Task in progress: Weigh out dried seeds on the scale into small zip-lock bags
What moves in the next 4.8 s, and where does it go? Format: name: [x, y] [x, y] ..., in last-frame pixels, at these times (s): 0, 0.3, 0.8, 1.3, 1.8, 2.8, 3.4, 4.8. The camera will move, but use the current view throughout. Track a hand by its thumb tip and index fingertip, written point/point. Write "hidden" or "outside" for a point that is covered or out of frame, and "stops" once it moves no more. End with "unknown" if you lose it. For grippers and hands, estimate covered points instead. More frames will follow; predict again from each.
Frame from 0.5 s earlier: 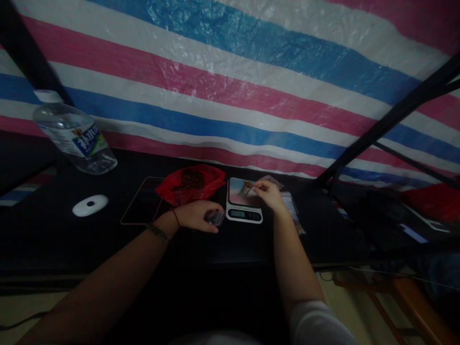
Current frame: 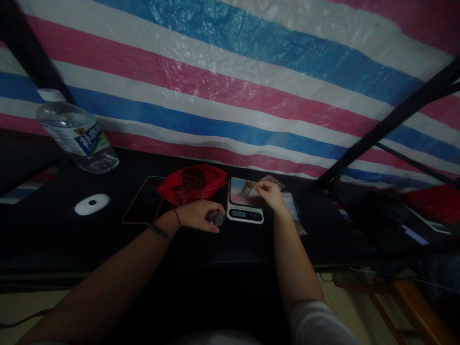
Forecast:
small clear zip-lock bag: [215, 218] [215, 217] [215, 217] [216, 218] [218, 204] [231, 196] [227, 195] [226, 195]
small clear measuring cup: [247, 188] [247, 188] [247, 188] [247, 188] [247, 188] [247, 188] [252, 187] [237, 190]
left hand: [218, 233]/[223, 219] [218, 233]/[223, 219] [217, 232]/[223, 219] [218, 233]/[224, 219] [224, 212]/[226, 199] [238, 206]/[236, 195] [235, 208]/[233, 186] [236, 204]/[235, 186]
right hand: [254, 188]/[254, 188] [254, 188]/[254, 188] [258, 186]/[257, 187] [216, 172]/[213, 173] [226, 205]/[222, 205] [267, 166]/[263, 165] [247, 191]/[247, 183] [236, 197]/[233, 181]

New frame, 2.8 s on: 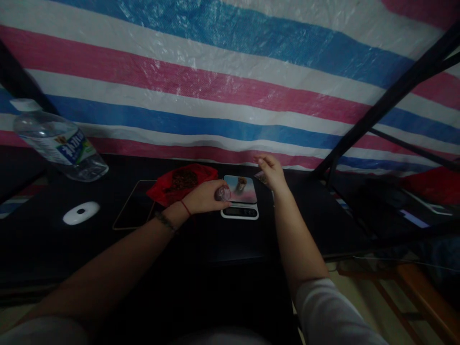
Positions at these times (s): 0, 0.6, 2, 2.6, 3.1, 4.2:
small clear zip-lock bag: [223, 195] [219, 194] [218, 194] [215, 192] [214, 190] [179, 181]
small clear measuring cup: [241, 185] [245, 184] [228, 188] [227, 184] [241, 181] [211, 173]
left hand: [230, 205]/[228, 194] [228, 207]/[226, 185] [229, 202]/[227, 184] [223, 193]/[222, 180] [224, 192]/[218, 172] [189, 184]/[186, 183]
right hand: [256, 162]/[253, 161] [241, 189]/[241, 180] [228, 195]/[223, 179] [229, 190]/[228, 174] [238, 184]/[237, 171] [211, 180]/[208, 169]

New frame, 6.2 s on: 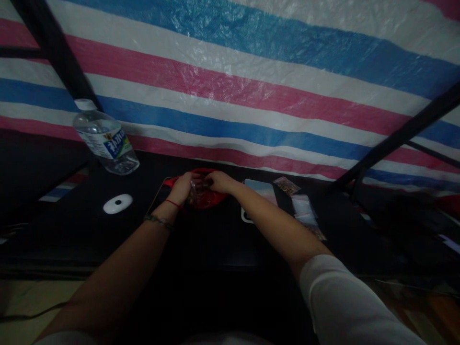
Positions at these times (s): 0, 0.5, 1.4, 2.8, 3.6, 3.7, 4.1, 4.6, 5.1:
small clear zip-lock bag: [192, 192] [190, 191] [198, 193] [205, 188] [243, 193] [240, 192] [243, 195] [240, 190] [238, 193]
small clear measuring cup: [206, 182] [210, 180] [207, 185] [228, 178] [270, 189] stops
left hand: [194, 174]/[203, 175] [193, 173]/[199, 178] [208, 199]/[199, 200] [215, 190]/[215, 189] [250, 200]/[253, 177] [247, 198]/[247, 173] [244, 195]/[252, 174] [234, 192]/[242, 173] [234, 194]/[245, 177]
right hand: [207, 188]/[203, 187] [212, 186]/[205, 180] [212, 191]/[200, 188] [226, 185]/[221, 175] [271, 184]/[269, 179] [264, 188]/[261, 187] [245, 196]/[243, 200] [240, 194]/[235, 184] [240, 200]/[233, 191]

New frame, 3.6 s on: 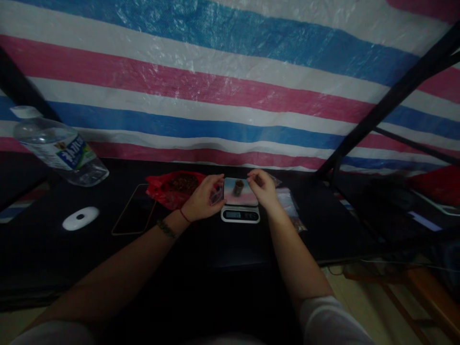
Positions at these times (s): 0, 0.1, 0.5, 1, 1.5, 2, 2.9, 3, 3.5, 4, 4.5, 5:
small clear zip-lock bag: [216, 194] [213, 192] [217, 195] [214, 190] [213, 193] [212, 203] [213, 196] [212, 194] [212, 193] [214, 196] [214, 196] [209, 191]
small clear measuring cup: [238, 188] [238, 188] [238, 188] [238, 188] [238, 188] [238, 188] [240, 186] [240, 186] [232, 183] [225, 189] [223, 188] [240, 183]
left hand: [225, 200]/[225, 176] [222, 198]/[217, 172] [219, 195]/[222, 173] [209, 193]/[216, 173] [209, 195]/[218, 176] [217, 214]/[223, 186] [223, 204]/[222, 187] [222, 202]/[220, 186] [221, 202]/[218, 182] [223, 204]/[222, 186] [223, 203]/[223, 186] [218, 195]/[216, 178]
right hand: [246, 181]/[245, 176] [237, 186]/[235, 185] [219, 195]/[217, 201] [215, 194]/[208, 184] [215, 201]/[208, 192] [211, 205]/[207, 204] [239, 189]/[240, 178] [240, 188]/[240, 179] [230, 189]/[230, 174] [224, 197]/[222, 175] [223, 196]/[222, 168] [237, 186]/[234, 172]

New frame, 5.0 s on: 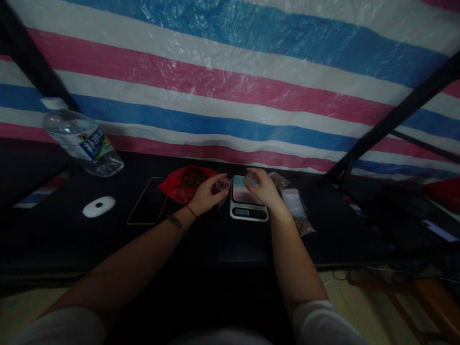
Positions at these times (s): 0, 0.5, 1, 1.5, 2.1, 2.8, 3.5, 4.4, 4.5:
small clear zip-lock bag: [220, 187] [216, 189] [225, 182] [225, 191] [228, 190] [229, 196] [227, 197] [227, 183] [225, 183]
left hand: [229, 191]/[227, 175] [216, 177]/[220, 174] [226, 187]/[226, 175] [225, 185]/[224, 181] [221, 180]/[221, 182] [225, 186]/[224, 187] [225, 186]/[224, 188] [225, 184]/[223, 179] [227, 185]/[224, 180]
right hand: [247, 184]/[245, 169] [247, 178]/[250, 167] [223, 193]/[222, 185] [231, 182]/[230, 184] [235, 181]/[233, 182] [230, 184]/[229, 185] [229, 185]/[230, 188] [225, 190]/[226, 192] [226, 189]/[225, 189]

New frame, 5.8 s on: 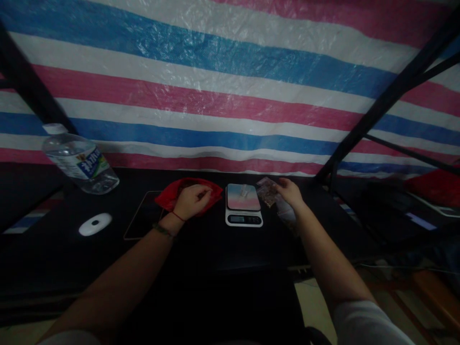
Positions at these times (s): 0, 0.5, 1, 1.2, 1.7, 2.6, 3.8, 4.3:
small clear zip-lock bag: [267, 192] [276, 186] stops
red plastic bag of dried seeds: [185, 193] [191, 195] [194, 196] [195, 196] [202, 193] stops
left hand: [210, 192]/[212, 193] [189, 191]/[189, 193] [198, 198]/[198, 188] [203, 196]/[199, 184] [207, 195]/[205, 183] [203, 188]/[202, 188] [204, 175]/[201, 179] [221, 155]/[222, 162]
right hand: [273, 185]/[277, 180] [254, 179]/[253, 176] [253, 184]/[251, 179] [252, 185]/[250, 179] [252, 185]/[250, 179] [256, 184]/[252, 180] [254, 184]/[250, 182] [244, 194]/[244, 185]

